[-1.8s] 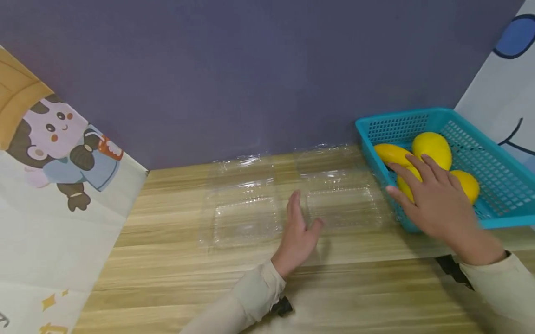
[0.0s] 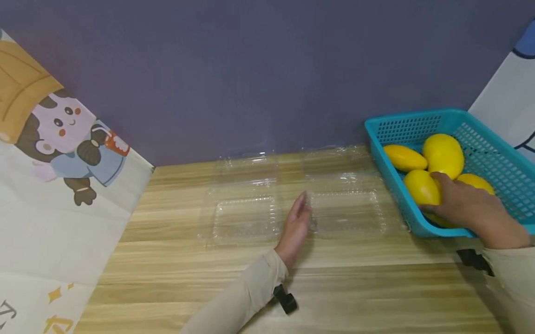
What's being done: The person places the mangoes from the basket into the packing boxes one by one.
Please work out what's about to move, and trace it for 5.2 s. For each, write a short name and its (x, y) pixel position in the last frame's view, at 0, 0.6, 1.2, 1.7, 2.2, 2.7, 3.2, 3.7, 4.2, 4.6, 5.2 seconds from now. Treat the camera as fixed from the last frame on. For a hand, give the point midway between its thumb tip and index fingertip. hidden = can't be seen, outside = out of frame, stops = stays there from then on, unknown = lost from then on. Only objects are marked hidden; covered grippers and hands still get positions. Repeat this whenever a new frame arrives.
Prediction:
long yellow mango: (429, 197) (428, 197) (426, 196) (425, 196) (425, 191) (427, 184) (428, 179) (429, 176) (426, 176) (423, 178) (413, 182)
right hand: (433, 191) (432, 192) (432, 195) (431, 192) (430, 186) (436, 182) (439, 180) (441, 179) (437, 179) (432, 179) (422, 183)

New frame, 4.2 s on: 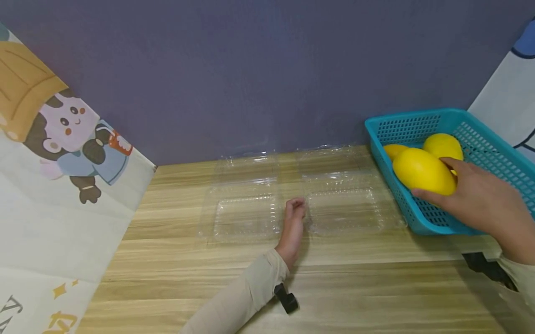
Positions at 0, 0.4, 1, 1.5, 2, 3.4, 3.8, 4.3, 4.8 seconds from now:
long yellow mango: (427, 173) (424, 175) (415, 179) (406, 181) (380, 189) (347, 204) stops
right hand: (437, 176) (433, 177) (423, 181) (412, 181) (383, 189) (350, 204) (349, 204) (356, 207) (353, 206)

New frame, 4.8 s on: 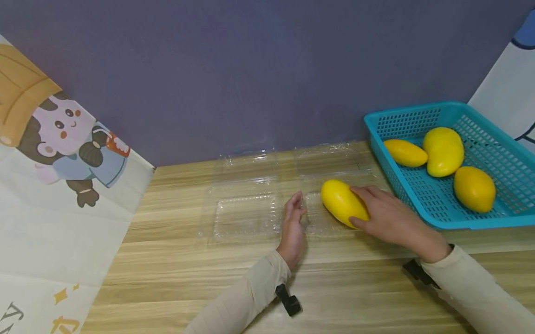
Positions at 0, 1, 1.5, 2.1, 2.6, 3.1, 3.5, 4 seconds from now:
long yellow mango: (345, 204) (334, 205) (329, 205) (326, 205) (328, 205) (331, 208) stops
right hand: (354, 204) (342, 206) (337, 206) (335, 206) (337, 205) (356, 191) (371, 182) (390, 173)

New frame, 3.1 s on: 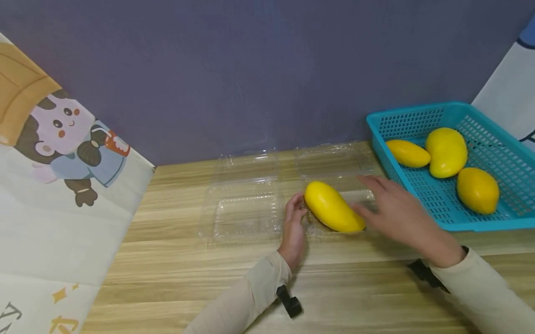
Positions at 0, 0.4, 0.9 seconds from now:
right hand: (358, 192) (373, 183) (393, 174)

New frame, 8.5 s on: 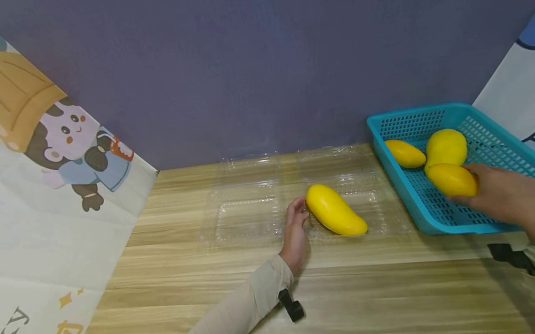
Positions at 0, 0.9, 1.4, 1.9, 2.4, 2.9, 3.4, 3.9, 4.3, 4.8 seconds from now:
orange-yellow mango: hidden (447, 180) (443, 180) (441, 181) (436, 181) (432, 183) (430, 183) (427, 183) (424, 183) (417, 183)

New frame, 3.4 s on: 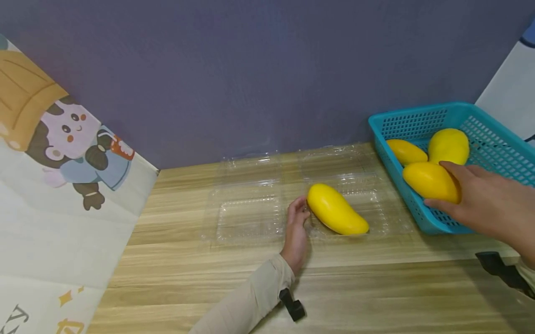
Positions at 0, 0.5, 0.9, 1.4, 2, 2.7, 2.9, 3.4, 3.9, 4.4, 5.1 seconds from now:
orange-yellow mango: (433, 183) (430, 183) (427, 183) (420, 183) (411, 186) (402, 191) (399, 193) (392, 196) (383, 202) (375, 206) (369, 212)
right hand: (443, 185) (439, 184) (435, 183) (427, 183) (416, 187) (406, 192) (401, 194) (396, 198) (386, 203) (380, 207) (373, 213)

